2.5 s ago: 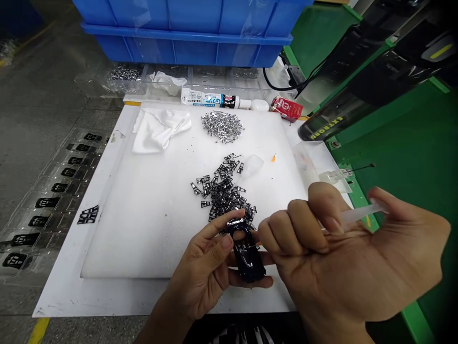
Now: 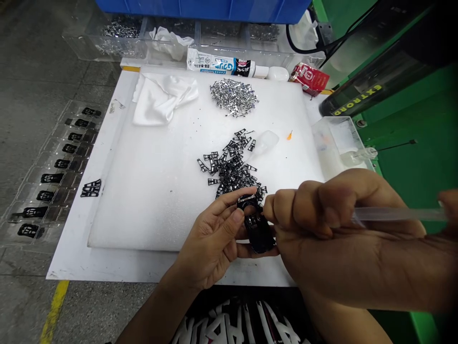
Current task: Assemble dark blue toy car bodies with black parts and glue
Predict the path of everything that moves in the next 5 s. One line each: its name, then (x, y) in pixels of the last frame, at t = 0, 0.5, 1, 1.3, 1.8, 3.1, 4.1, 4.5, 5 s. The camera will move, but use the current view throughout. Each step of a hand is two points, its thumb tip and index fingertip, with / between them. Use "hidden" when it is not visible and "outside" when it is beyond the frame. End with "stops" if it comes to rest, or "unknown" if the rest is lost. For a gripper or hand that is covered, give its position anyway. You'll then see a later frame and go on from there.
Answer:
clear syringe with orange tip: (351, 215) (351, 214) (351, 214) (351, 214) (343, 218) hidden (367, 150) stops
small black plastic part: hidden hidden hidden hidden hidden hidden hidden (256, 164) (266, 218)
left hand: (245, 208)/(255, 187) (244, 210)/(256, 190) (236, 207)/(251, 183) (237, 206)/(250, 183) (237, 206)/(250, 182) (236, 207)/(256, 192) (238, 208)/(260, 194) (237, 209)/(259, 192) (238, 207)/(247, 181)

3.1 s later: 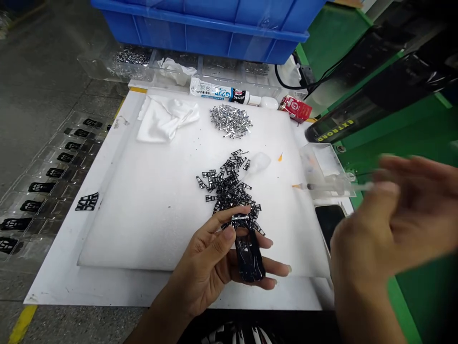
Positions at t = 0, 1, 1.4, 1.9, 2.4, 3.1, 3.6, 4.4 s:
dark blue toy car body: (247, 248) (249, 251) (249, 250) (249, 234) (249, 231) (260, 241) (290, 250) (272, 264)
small black plastic part: hidden hidden (251, 182) (261, 236) (248, 234) (256, 239) hidden hidden
left hand: (233, 224)/(251, 210) (234, 226)/(255, 213) (234, 227)/(254, 211) (235, 224)/(244, 199) (240, 226)/(245, 202) (245, 247)/(252, 217) (221, 241)/(235, 226) (255, 263)/(274, 254)

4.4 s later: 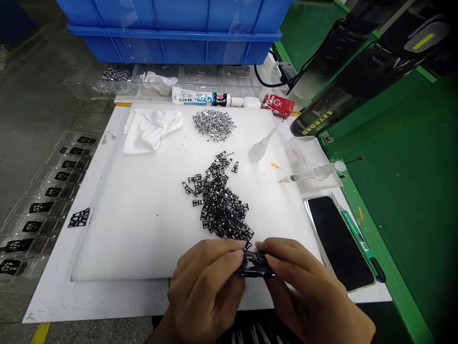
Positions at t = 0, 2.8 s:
small translucent squeeze bottle: (259, 149) (272, 142)
left hand: (238, 264)/(248, 254) (173, 65)/(167, 56)
right hand: (272, 272)/(259, 262) (257, 140)/(263, 131)

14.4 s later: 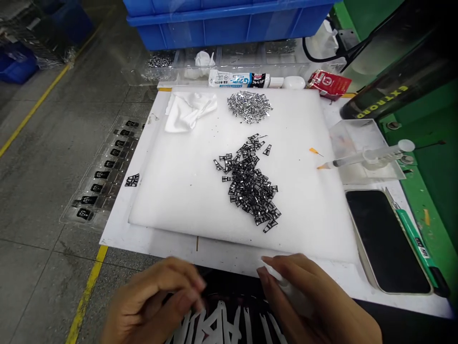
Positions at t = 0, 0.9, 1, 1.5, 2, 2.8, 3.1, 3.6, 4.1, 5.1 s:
small translucent squeeze bottle: (295, 296) (290, 291) (289, 291) (287, 288) (284, 277) (281, 284) (284, 287) (280, 300) (284, 292) (273, 281)
left hand: (202, 273)/(212, 286) (282, 281)/(309, 286) (284, 280)/(314, 288) (273, 268)/(295, 275) (269, 248)/(287, 246) (260, 243)/(273, 247) (261, 241)/(271, 241) (190, 196)/(206, 206) (255, 230)/(275, 232) (266, 241)/(272, 242)
right hand: (254, 284)/(261, 260) (271, 272)/(263, 266) (269, 270)/(259, 266) (260, 273)/(251, 269) (261, 265)/(267, 248) (262, 269)/(257, 245) (265, 272)/(260, 245) (268, 277)/(261, 260) (264, 274)/(262, 245) (260, 275)/(254, 249)

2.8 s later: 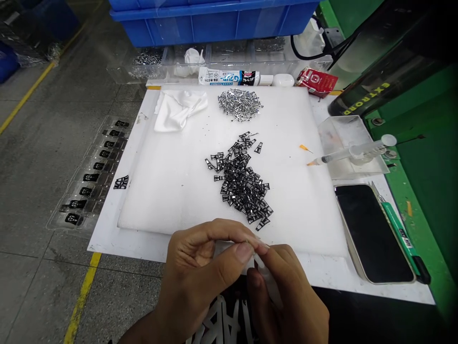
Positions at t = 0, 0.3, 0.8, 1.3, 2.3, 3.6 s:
small translucent squeeze bottle: (270, 284) (273, 288) (271, 300) (274, 291) (263, 282) (250, 285)
left hand: (249, 243)/(261, 248) (250, 241)/(258, 242) (175, 199)/(189, 209) (245, 231)/(264, 232) (255, 241)/(260, 242) (261, 244)/(267, 269)
right hand: (254, 269)/(247, 245) (256, 272)/(251, 245) (260, 277)/(252, 260) (256, 274)/(252, 245) (251, 276)/(245, 249) outside/(457, 257)

